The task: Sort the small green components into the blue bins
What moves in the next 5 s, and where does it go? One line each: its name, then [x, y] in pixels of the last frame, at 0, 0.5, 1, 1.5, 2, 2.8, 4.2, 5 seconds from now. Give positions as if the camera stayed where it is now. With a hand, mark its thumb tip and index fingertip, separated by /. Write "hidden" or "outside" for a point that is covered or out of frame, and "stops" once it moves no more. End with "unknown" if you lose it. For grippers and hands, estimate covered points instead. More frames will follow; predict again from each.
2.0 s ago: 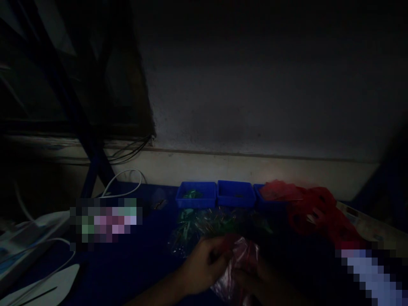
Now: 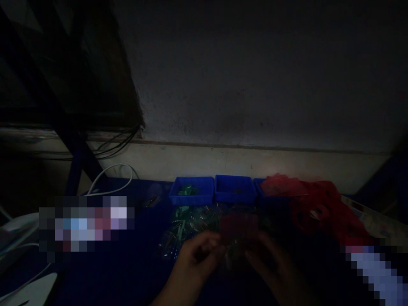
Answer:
pink plastic bag: [238, 238] [238, 248] [280, 186] stops
small clear plastic bag: hidden hidden hidden hidden hidden hidden [237, 262] [240, 285]
left hand: [226, 246]/[229, 248] [225, 249]/[228, 254] [227, 265]/[237, 266] [226, 287]/[245, 292] [229, 292]/[246, 298] [228, 293]/[244, 302] [228, 276]/[231, 286] outside/[236, 305]
right hand: [250, 251]/[245, 239] [253, 250]/[244, 248] [276, 204]/[282, 187] [282, 203]/[281, 191] [266, 227]/[259, 229] [271, 217]/[260, 211] [245, 270]/[243, 274] [247, 293]/[244, 294]

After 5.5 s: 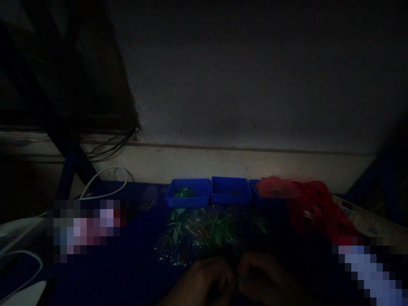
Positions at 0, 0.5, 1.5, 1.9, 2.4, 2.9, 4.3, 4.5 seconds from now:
small clear plastic bag: [235, 282] [235, 270] [233, 266] [235, 267] [233, 270] [233, 258] stops
left hand: [224, 291]/[227, 297] [229, 273]/[226, 285] [226, 267]/[221, 276] [229, 275]/[225, 282] [228, 272]/[227, 286] [228, 258]/[235, 265] [222, 254]/[229, 263] [221, 254]/[231, 254]
right hand: [243, 284]/[243, 286] [240, 271]/[241, 273] [240, 277]/[239, 274] [242, 268]/[243, 270] [242, 266]/[243, 272] [244, 255]/[237, 258] [244, 252]/[240, 261] [247, 251]/[239, 257]

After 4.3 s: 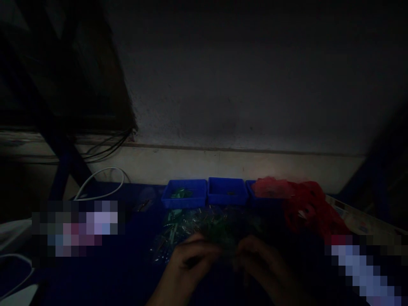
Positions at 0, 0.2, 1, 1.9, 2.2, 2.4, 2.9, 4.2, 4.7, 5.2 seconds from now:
small clear plastic bag: hidden hidden hidden [250, 223] [234, 250] [225, 265] [225, 267] [224, 260] stops
left hand: [218, 254]/[225, 263] [217, 254]/[227, 254] [219, 288]/[237, 291] [222, 288]/[237, 298] [226, 276]/[238, 273] [229, 270]/[235, 282] [226, 266]/[218, 277] [228, 258]/[226, 282] [225, 267]/[221, 278] [224, 263]/[220, 275]
right hand: [239, 251]/[236, 261] [243, 251]/[234, 256] [248, 225]/[243, 213] [255, 223]/[248, 225] [242, 242]/[239, 250] [229, 260]/[230, 269] [230, 268]/[230, 273] [229, 257]/[233, 268] [231, 253]/[237, 269] [232, 257]/[230, 262]

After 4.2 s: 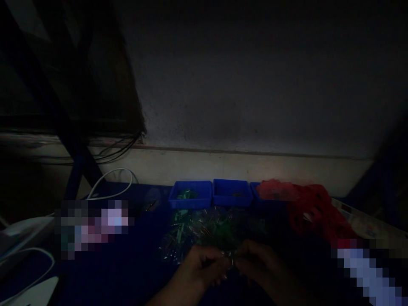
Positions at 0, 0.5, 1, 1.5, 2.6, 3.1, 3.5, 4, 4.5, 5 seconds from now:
small clear plastic bag: [230, 259] [232, 258] [231, 258] [231, 258] [231, 258] [232, 251] [232, 251] [232, 252] [232, 251] [232, 245]
left hand: [234, 257]/[233, 281] [232, 265]/[228, 276] [231, 262]/[226, 273] [230, 253]/[235, 264] [234, 280]/[232, 239] [230, 256]/[236, 257] [229, 257]/[230, 248] [227, 251]/[227, 253] [228, 257]/[228, 258] [220, 237]/[220, 245]
right hand: [235, 256]/[239, 267] [237, 252]/[243, 268] [238, 256]/[236, 262] [238, 251]/[236, 260] [244, 255]/[235, 252] [240, 259]/[235, 262] [239, 255]/[232, 238] [240, 257]/[236, 254] [244, 249]/[240, 249] [250, 244]/[245, 252]

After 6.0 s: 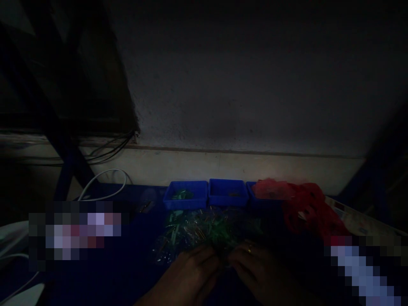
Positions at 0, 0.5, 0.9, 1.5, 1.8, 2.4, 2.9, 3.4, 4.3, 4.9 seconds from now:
small clear plastic bag: [225, 264] [229, 267] [235, 186] [231, 190] stops
clear bag of green components: [252, 226] [252, 226] [252, 226] [252, 226] [252, 226] [241, 236] [228, 254] [225, 257] [226, 264] [229, 264]
left hand: [217, 275]/[230, 274] [220, 257]/[224, 259] [219, 271]/[230, 266] [220, 288]/[232, 294] [220, 282]/[230, 293] [225, 273]/[229, 284] [224, 273]/[226, 285] [227, 273]/[231, 283] [229, 273]/[238, 276] [229, 271]/[234, 271]
right hand: [237, 262]/[226, 266] [236, 265]/[233, 268] [246, 233]/[245, 201] [257, 227]/[249, 219] [260, 218]/[250, 211] [251, 227]/[245, 224] [239, 253]/[232, 245] [232, 272]/[231, 261] [232, 263]/[226, 244] [233, 275]/[222, 247]

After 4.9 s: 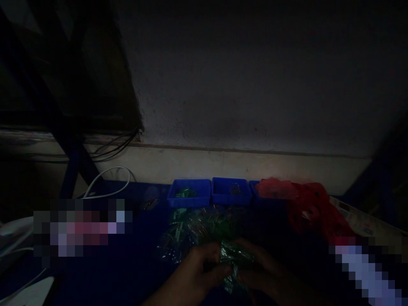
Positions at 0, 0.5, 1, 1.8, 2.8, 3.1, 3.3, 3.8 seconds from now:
clear bag of green components: [234, 263] [234, 262] [233, 266] [228, 257] [230, 243] [230, 245] [229, 242] [232, 241]
left hand: [234, 269]/[239, 270] [235, 269]/[238, 267] [236, 273]/[240, 273] [233, 274]/[240, 254] [222, 244]/[220, 244] [224, 249]/[218, 258] [225, 245]/[221, 242] [218, 249]/[224, 253]
right hand: [237, 273]/[226, 245] [237, 263]/[228, 244] [238, 256]/[234, 251] [237, 252]/[236, 254] [237, 248]/[231, 245] [237, 247]/[236, 235] [241, 241]/[240, 235] [241, 238]/[239, 245]

